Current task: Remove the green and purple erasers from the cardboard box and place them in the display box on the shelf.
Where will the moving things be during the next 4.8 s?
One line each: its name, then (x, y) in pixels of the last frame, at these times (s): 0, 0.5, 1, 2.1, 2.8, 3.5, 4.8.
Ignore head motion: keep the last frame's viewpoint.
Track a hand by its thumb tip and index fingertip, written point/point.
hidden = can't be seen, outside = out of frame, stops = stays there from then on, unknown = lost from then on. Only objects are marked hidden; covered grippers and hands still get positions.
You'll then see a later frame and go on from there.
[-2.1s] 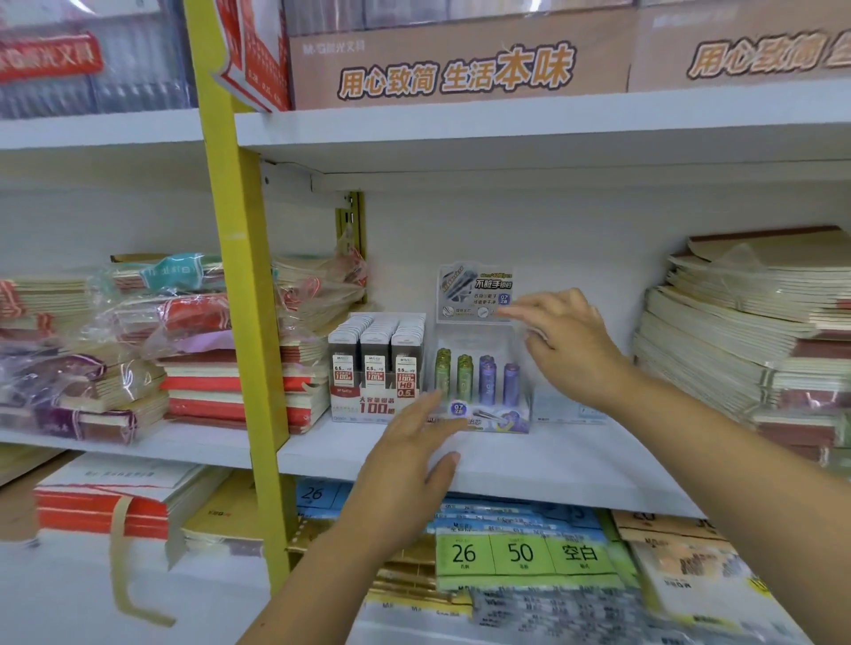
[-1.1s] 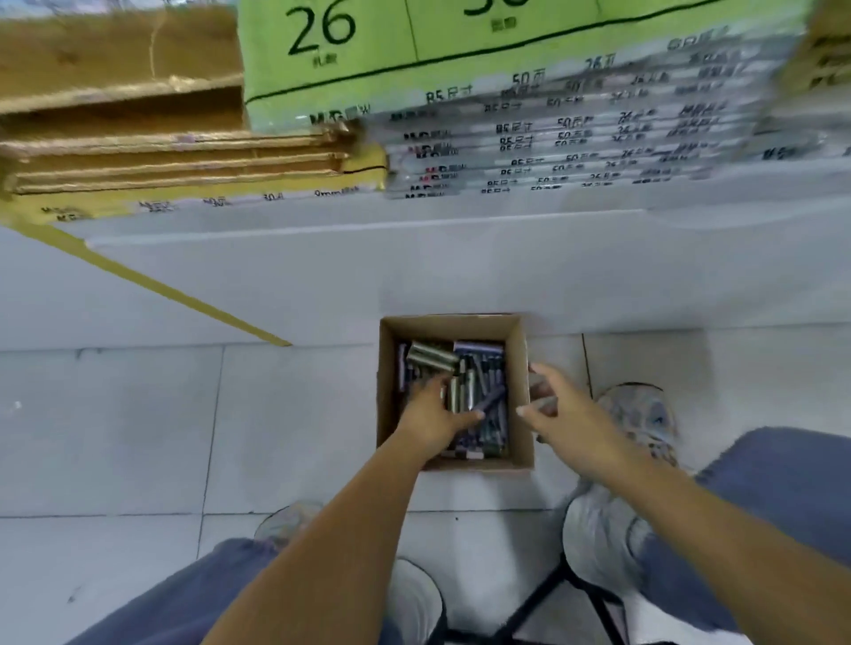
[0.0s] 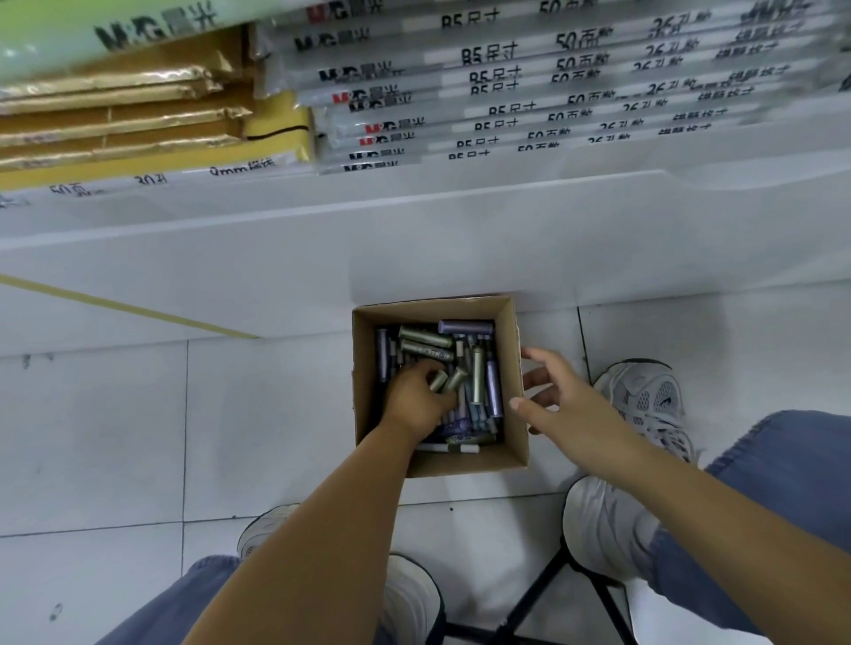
purple eraser: (493, 388) (493, 388) hidden hidden hidden hidden (418, 342)
green eraser: (455, 380) (461, 373) (470, 380) (475, 375) (477, 372) (478, 369) (314, 306)
green eraser: (437, 382) (449, 377) (457, 378) (462, 381) (464, 376) (465, 373) (288, 318)
left hand: (453, 394)/(445, 370) (468, 381)/(466, 338) (486, 385)/(478, 348) (491, 385)/(467, 357) (492, 380)/(469, 357) (496, 383)/(470, 353) (383, 327)/(384, 269)
right hand: (508, 396)/(512, 345) (509, 392)/(509, 343) (508, 392)/(509, 344) (512, 394)/(509, 350) (512, 394)/(510, 349) (511, 395)/(509, 350) (414, 285)/(398, 229)

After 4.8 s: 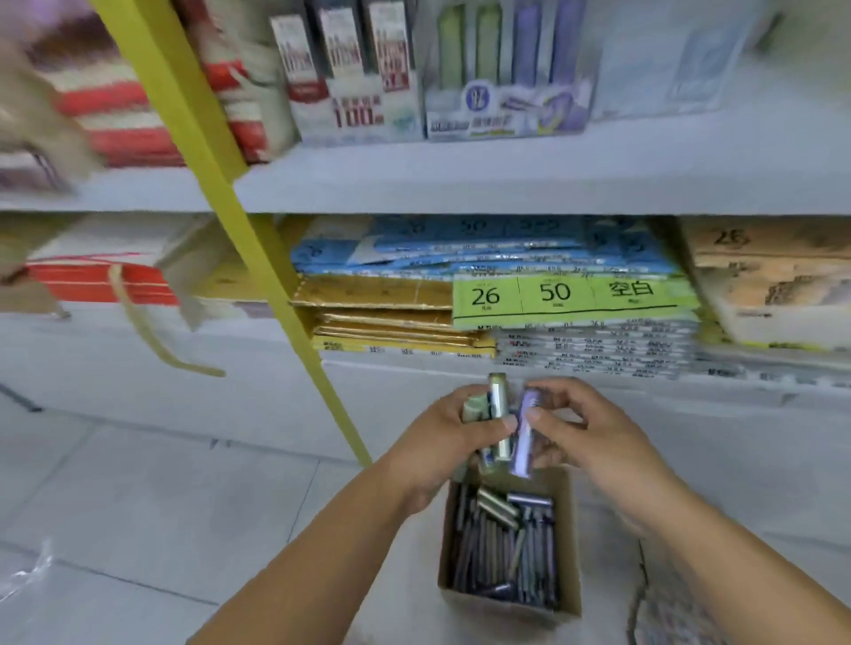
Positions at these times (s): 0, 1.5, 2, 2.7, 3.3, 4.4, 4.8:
purple eraser: (525, 432) outside outside outside (567, 10) hidden hidden
green eraser: (499, 415) outside (446, 25) (446, 18) outside outside outside
green eraser: (481, 412) outside (417, 6) (419, 12) outside (389, 1) outside
green eraser: (469, 415) (417, 59) (416, 81) (413, 84) (402, 53) (399, 80) (392, 80)
left hand: (510, 425)/(512, 405) (465, 34)/(470, 8) (465, 57)/(467, 29) (461, 66)/(465, 28) (474, 17)/(474, 8) (442, 58)/(445, 65) (437, 51)/(445, 35)
right hand: (528, 409)/(525, 387) outside outside outside outside outside (479, 4)/outside

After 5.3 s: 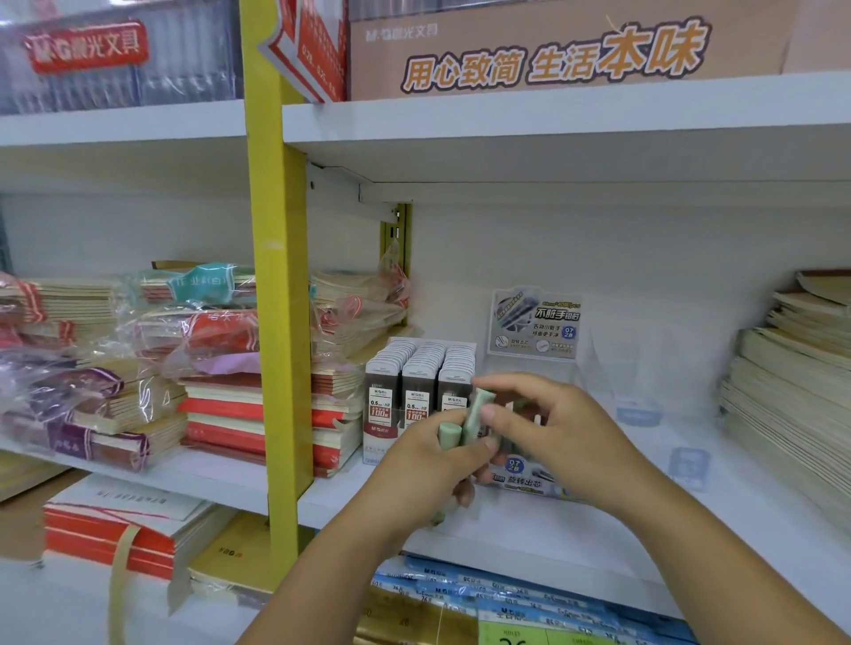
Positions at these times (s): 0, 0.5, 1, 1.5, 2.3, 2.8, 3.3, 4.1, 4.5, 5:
green eraser: (476, 415) (502, 421) (525, 409) (490, 375) (493, 388) hidden hidden hidden hidden hidden
green eraser: (449, 438) (421, 422) (436, 424) (466, 435) (459, 452) (475, 419) (507, 410) (518, 380) (522, 393) (526, 405)
left hand: (494, 435)/(504, 434) (470, 417)/(479, 391) (488, 421)/(476, 408) (478, 433)/(490, 416) (472, 431)/(487, 412) (463, 425)/(464, 398) (492, 439)/(492, 406) (513, 481)/(516, 440) (512, 484)/(517, 442) (489, 539)/(504, 498)
right hand: (482, 406)/(468, 384) (523, 427)/(521, 418) (516, 415)/(508, 348) (493, 367)/(501, 348) (509, 351)/(494, 350) (496, 440)/(491, 412) (525, 403)/(525, 377) (520, 377)/(514, 358) (525, 374)/(518, 378) (595, 359)/(559, 348)

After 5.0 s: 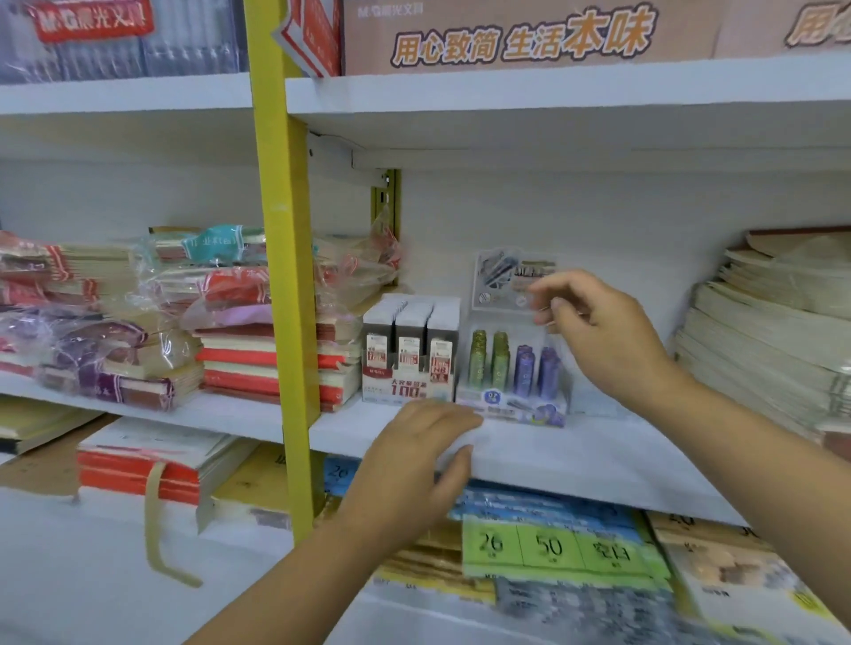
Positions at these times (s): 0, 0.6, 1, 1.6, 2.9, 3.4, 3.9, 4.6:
green eraser: hidden outside outside outside outside (577, 565) (560, 433) (526, 291)
green eraser: hidden outside outside outside outside (490, 527) (497, 390) (459, 347)
purple eraser: hidden hidden hidden hidden outside (471, 517) (473, 398) (443, 362)
left hand: (469, 445)/(482, 416) outside outside outside outside (503, 551)/(512, 542) (524, 409)/(532, 405) (469, 352)/(477, 370)
right hand: (558, 301)/(528, 291) outside outside outside outside (541, 584)/(547, 546) (538, 454)/(535, 412) (530, 278)/(541, 266)

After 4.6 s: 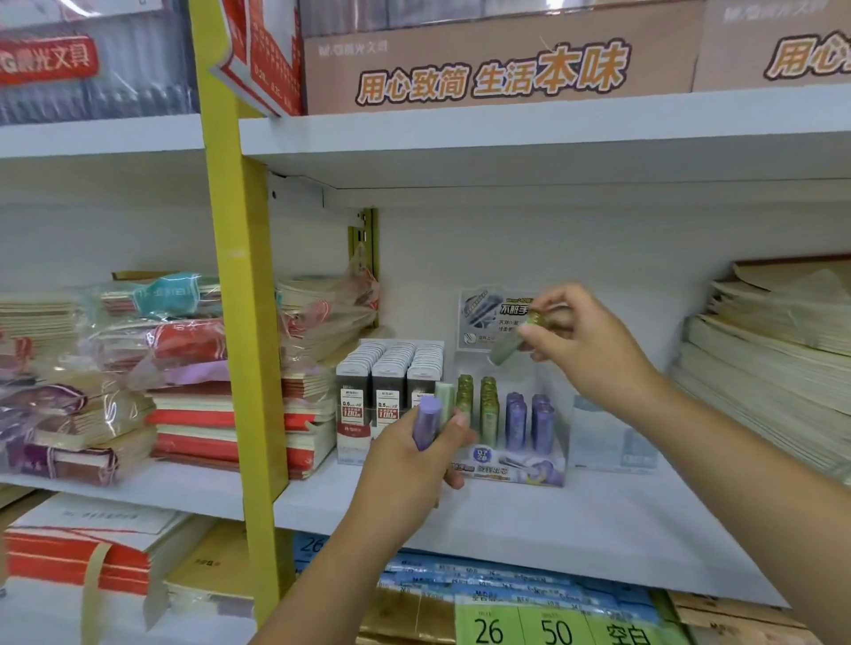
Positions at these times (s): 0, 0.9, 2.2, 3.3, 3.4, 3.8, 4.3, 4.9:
green eraser: (515, 339) (468, 372) (464, 375) (464, 375) (464, 375) (464, 375) (464, 375) hidden
green eraser: (444, 404) (436, 413) (467, 424) (484, 366) (482, 367) (487, 372) (483, 378) hidden
purple eraser: (427, 422) (419, 428) (401, 411) (428, 428) (427, 429) (427, 429) (430, 429) (482, 424)
left hand: (456, 410)/(465, 428) (451, 423)/(454, 431) (444, 416)/(448, 405) (444, 434)/(438, 433) (444, 435)/(439, 432) (443, 435)/(438, 432) (444, 436)/(450, 412) (460, 417)/(456, 393)
right hand: (518, 325)/(530, 312) (459, 365)/(469, 350) (472, 449)/(464, 418) (490, 371)/(486, 352) (491, 371)/(487, 353) (498, 372)/(492, 358) (478, 339)/(464, 340) (494, 428)/(493, 418)

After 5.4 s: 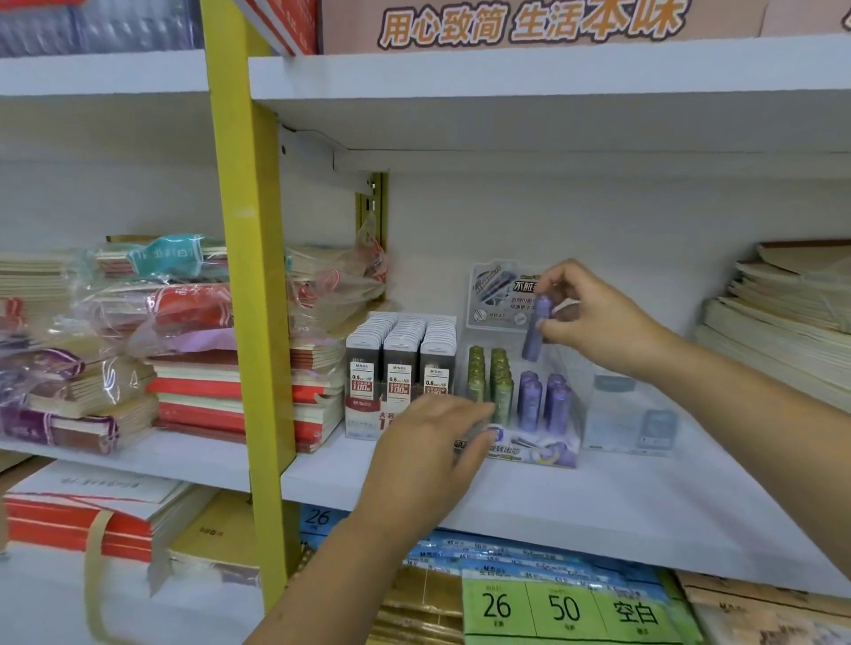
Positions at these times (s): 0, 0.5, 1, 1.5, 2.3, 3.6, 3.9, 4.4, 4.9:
purple eraser: (537, 327) (527, 363) (529, 375) hidden hidden hidden hidden hidden hidden
left hand: (490, 430)/(492, 402) (496, 437)/(497, 412) (492, 446)/(497, 412) outside outside outside outside outside outside
right hand: (538, 326)/(534, 294) (529, 362)/(525, 344) (538, 326)/(517, 323) outside outside outside outside outside outside

